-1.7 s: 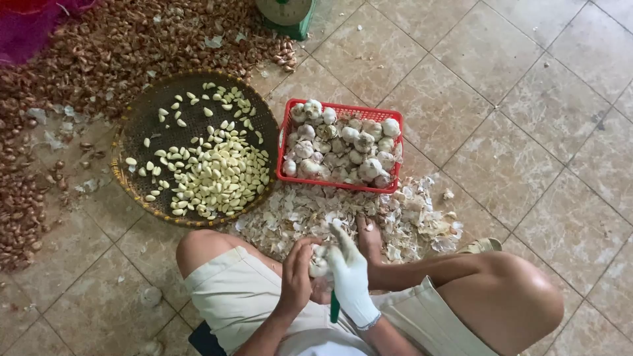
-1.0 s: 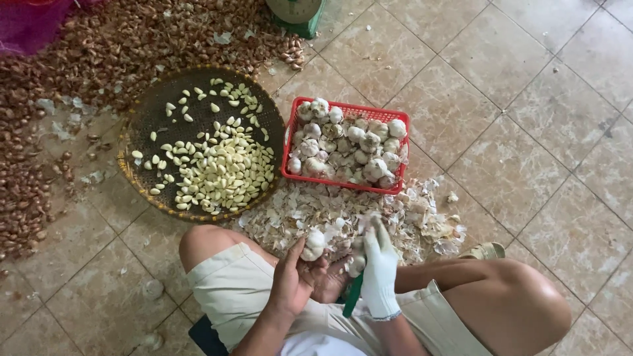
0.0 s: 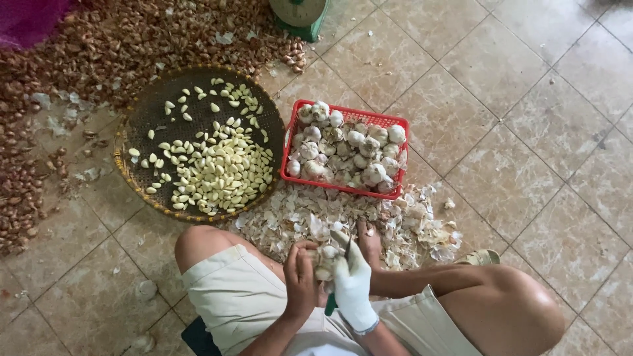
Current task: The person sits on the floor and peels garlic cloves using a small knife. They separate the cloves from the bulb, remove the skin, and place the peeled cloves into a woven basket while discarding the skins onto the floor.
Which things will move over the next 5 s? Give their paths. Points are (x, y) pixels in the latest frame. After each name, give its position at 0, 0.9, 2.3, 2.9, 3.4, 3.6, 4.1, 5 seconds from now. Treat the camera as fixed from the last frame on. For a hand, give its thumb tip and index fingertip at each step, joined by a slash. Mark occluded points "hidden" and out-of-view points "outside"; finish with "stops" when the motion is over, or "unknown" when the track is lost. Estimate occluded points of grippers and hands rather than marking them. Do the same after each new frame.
green-handled knife: (340, 274) (345, 267) (346, 264) (343, 265) (340, 268) (342, 265) (351, 251) (356, 230)
garlic bulb: (325, 261) (334, 248) (331, 245) (335, 243) (335, 240) (335, 242) (316, 234) (327, 172)
left hand: (303, 252)/(315, 249) (320, 239)/(331, 240) (344, 253)/(338, 236) (330, 241)/(337, 232) (329, 240)/(339, 229) (329, 240)/(337, 234) (313, 217)/(318, 216) (333, 164)/(334, 162)
right hand: (338, 258)/(337, 233) (343, 257)/(345, 224) (353, 229)/(342, 229) (341, 238)/(338, 230) (348, 235)/(356, 240) (339, 240)/(336, 234) (364, 211)/(352, 222) (372, 185)/(360, 179)

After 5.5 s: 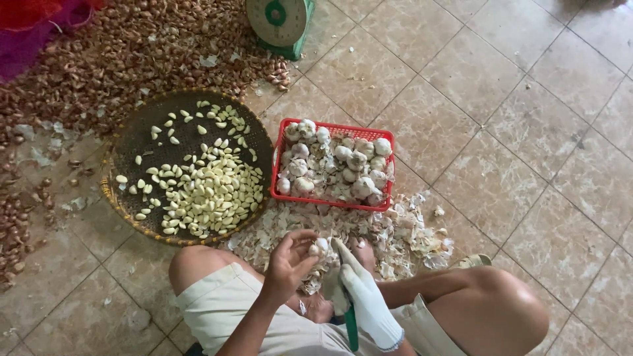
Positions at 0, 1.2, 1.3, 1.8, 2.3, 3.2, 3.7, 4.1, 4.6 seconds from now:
green-handled knife: (347, 302) (347, 310) (348, 311) (345, 306) (357, 315) (338, 338) (339, 333) (343, 328) (336, 329)
garlic clove: (319, 246) (334, 284) (320, 280) (327, 276) (312, 275) (317, 292) (319, 287) (309, 273) (314, 274)
left hand: (317, 260)/(317, 239) (338, 298)/(334, 287) (321, 285)/(319, 273) (337, 289)/(336, 286) (312, 279)/(316, 265) (316, 302)/(315, 299) (316, 297)/(317, 295) (312, 280)/(306, 269) (313, 281)/(314, 266)
right hand: (343, 267)/(334, 242) (343, 277)/(337, 278) (342, 275)/(336, 272) (341, 274)/(336, 259) (362, 273)/(338, 256) (327, 309)/(317, 278) (329, 295)/(327, 314) (335, 288)/(334, 254) (323, 303)/(316, 265)

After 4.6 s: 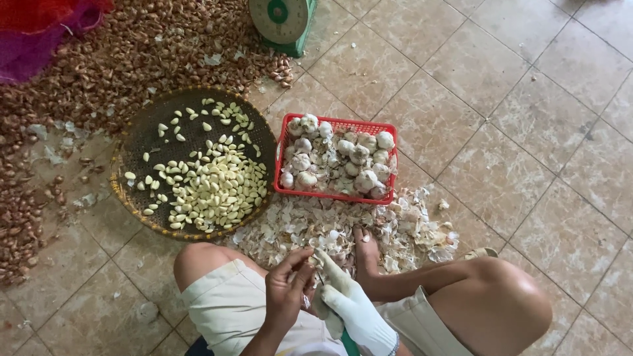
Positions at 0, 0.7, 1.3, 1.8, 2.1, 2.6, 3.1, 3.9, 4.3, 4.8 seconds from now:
garlic clove: (314, 259) (312, 261) (312, 264) (303, 260) (309, 265) (308, 267) (306, 264) (309, 270) (308, 270) (300, 260)
left hand: (312, 266)/(314, 252) (310, 270)/(311, 254) (309, 270)/(311, 254) (297, 264)/(308, 251) (304, 268)/(309, 258) (308, 274)/(307, 261) (301, 266)/(309, 256) (310, 279)/(310, 263) (308, 278)/(308, 263) (300, 264)/(305, 251)
right hand: (321, 285)/(315, 251) (321, 283)/(312, 255) (324, 281)/(310, 256) (338, 267)/(329, 241) (318, 290)/(311, 253) (319, 285)/(307, 258) (320, 287)/(315, 249) (319, 288)/(308, 258) (320, 278)/(316, 253) (317, 290)/(312, 253)

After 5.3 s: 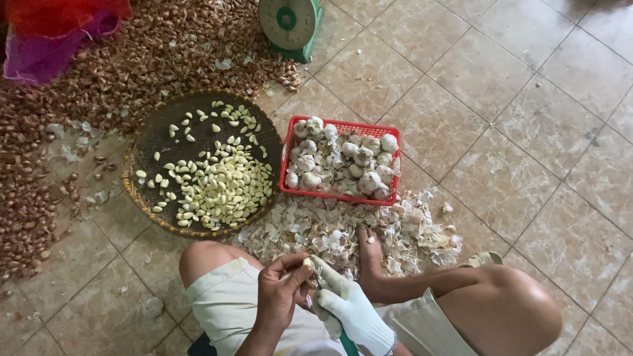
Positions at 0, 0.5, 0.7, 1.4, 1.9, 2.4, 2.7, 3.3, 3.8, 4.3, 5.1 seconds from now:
green-handled knife: (334, 316) (330, 332) (335, 335) outside (341, 338) (335, 308) (343, 298) (339, 303) stops
garlic clove: (309, 264) (303, 278) (300, 288) (296, 321) (298, 299) (282, 261) (226, 214) hidden hidden hidden hidden
garlic clove: hidden hidden hidden hidden hidden hidden hidden (304, 256) (318, 262) (324, 259) (311, 260)
left hand: (309, 268)/(306, 256) (305, 285)/(301, 272) (299, 296)/(301, 278) (296, 326)/(296, 311) (297, 305)/(300, 295) (276, 260)/(278, 256) (226, 213)/(227, 207) (310, 265)/(308, 251) (322, 271)/(322, 262) (325, 276)/(326, 265) (315, 270)/(309, 254)
right hand: (317, 293)/(308, 256) (318, 294)/(307, 270) (323, 297)/(316, 268) outside/(301, 300) (328, 302)/(325, 267) (326, 275)/(322, 254) (330, 275)/(335, 252) (334, 276)/(321, 249) (327, 283)/(318, 255) (331, 273)/(322, 259) (330, 277)/(328, 244)

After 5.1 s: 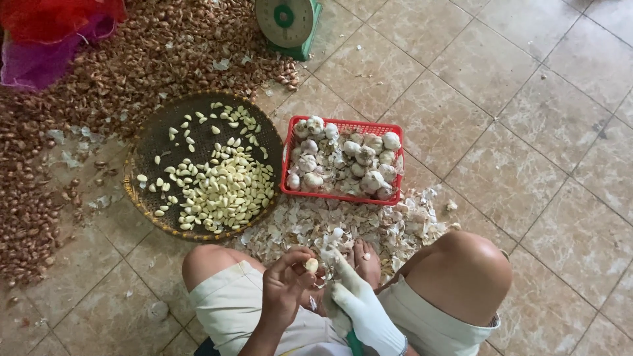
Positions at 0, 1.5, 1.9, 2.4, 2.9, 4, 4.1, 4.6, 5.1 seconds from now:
right hand: (331, 283)/(329, 249) (325, 300)/(316, 260) (332, 287)/(313, 269) (323, 296)/(318, 255) (321, 294)/(314, 259) (320, 301)/(316, 260) (321, 299)/(316, 260) (335, 284)/(330, 249) (325, 293)/(314, 259)

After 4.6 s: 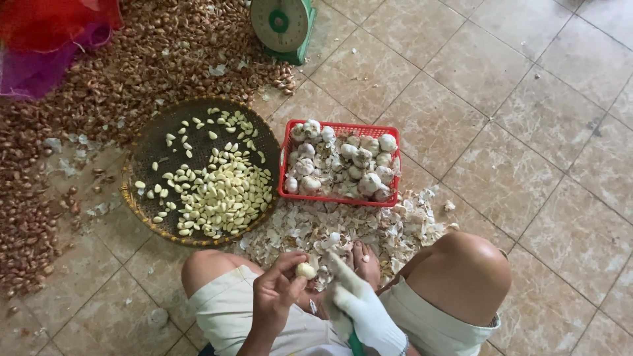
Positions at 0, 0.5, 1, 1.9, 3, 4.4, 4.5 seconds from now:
green-handled knife: (343, 316) (338, 317) (350, 304) (340, 312) (336, 314) (357, 270) (358, 267)
left hand: (306, 279)/(308, 262) (311, 283)/(309, 269) (305, 279)/(305, 262) (302, 277)/(302, 259) (306, 273)/(304, 253) (332, 174)/(333, 169) (335, 176)/(335, 168)
right hand: (334, 287)/(329, 251) (325, 295)/(313, 262) (344, 268)/(343, 247) (331, 283)/(327, 255) (323, 292)/(321, 248) (352, 241)/(356, 232) (355, 238)/(359, 229)

